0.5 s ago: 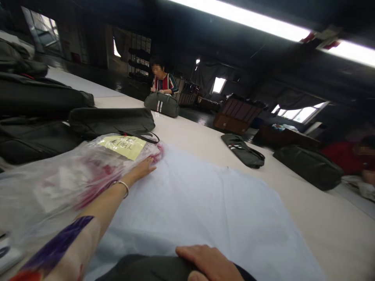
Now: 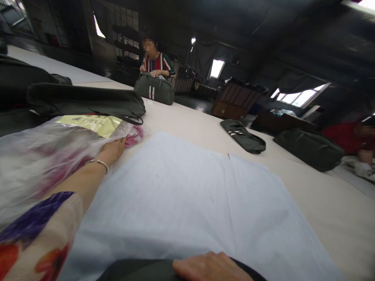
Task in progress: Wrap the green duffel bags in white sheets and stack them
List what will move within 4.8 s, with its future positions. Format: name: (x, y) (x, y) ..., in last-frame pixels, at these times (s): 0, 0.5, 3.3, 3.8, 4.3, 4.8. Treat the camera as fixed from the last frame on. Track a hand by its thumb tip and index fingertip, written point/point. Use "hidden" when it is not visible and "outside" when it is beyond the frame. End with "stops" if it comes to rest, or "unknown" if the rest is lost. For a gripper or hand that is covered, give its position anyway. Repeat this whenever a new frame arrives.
white wrapping sheet: (187, 211) (196, 210) hidden hidden hidden hidden
left hand: (124, 143)/(128, 138) (152, 153)/(151, 153) unknown

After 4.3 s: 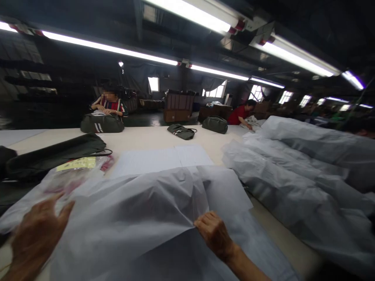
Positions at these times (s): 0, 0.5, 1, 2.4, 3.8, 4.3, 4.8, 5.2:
white wrapping sheet: (149, 215) (146, 209) (148, 214) (152, 235) (145, 258) (145, 259) (150, 258) (154, 257)
right hand: (198, 222)/(196, 228) (216, 233)/(211, 231) (208, 213)/(208, 216) outside outside outside outside outside

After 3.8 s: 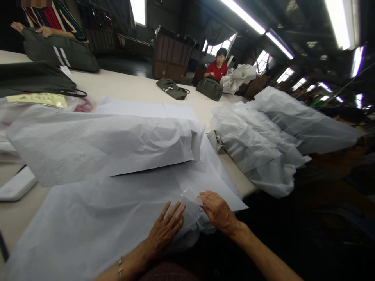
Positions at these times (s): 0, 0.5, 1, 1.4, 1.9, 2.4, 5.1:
white wrapping sheet: (132, 183) (131, 185) (136, 183) (140, 182) (140, 181) (140, 176) (137, 136)
left hand: (181, 223)/(184, 219) (188, 234)/(192, 228) (190, 227)/(188, 227) (195, 224)/(192, 222) (187, 206)/(191, 203) unknown
right hand: (202, 205)/(196, 200) (201, 201)/(198, 200) (201, 207)/(192, 200) (197, 234)/(192, 196) (198, 196)/(194, 198) (201, 183)/(195, 188) (178, 123)/(178, 124)

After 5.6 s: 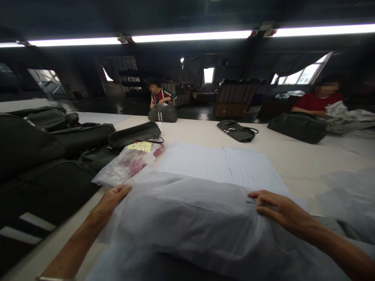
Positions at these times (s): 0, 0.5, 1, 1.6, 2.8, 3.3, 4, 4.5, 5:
white wrapping sheet: (193, 219) (188, 214) (196, 215) (201, 213) (245, 218) (224, 216) (195, 215) (192, 209) (197, 207)
right hand: (255, 207)/(260, 212) (254, 208)/(254, 208) (258, 196)/(255, 190) (341, 227)/(362, 217) outside outside (313, 225)/(320, 233) (258, 210)/(259, 208) (251, 209)/(242, 189)

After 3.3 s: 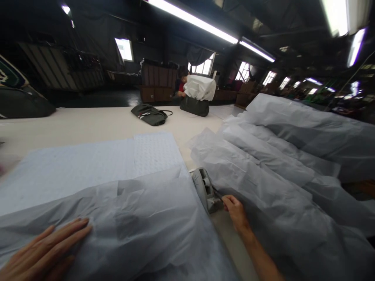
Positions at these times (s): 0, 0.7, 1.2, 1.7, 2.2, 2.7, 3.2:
white wrapping sheet: (41, 269) outside outside outside outside outside outside
right hand: (221, 197)/(222, 202) (117, 226)/(130, 227) (90, 227)/(98, 221) (93, 226)/(94, 200) (108, 201)/(110, 181) (99, 187)/(110, 168) outside/(15, 242)

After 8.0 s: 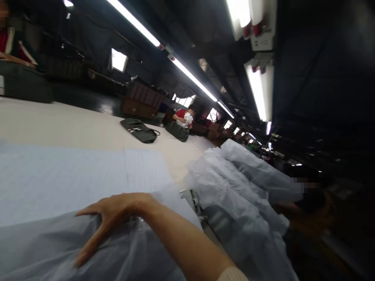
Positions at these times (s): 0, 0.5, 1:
green duffel bag: (94, 250) (151, 220) (189, 199)
white wrapping sheet: (100, 248) (168, 217) (211, 197)

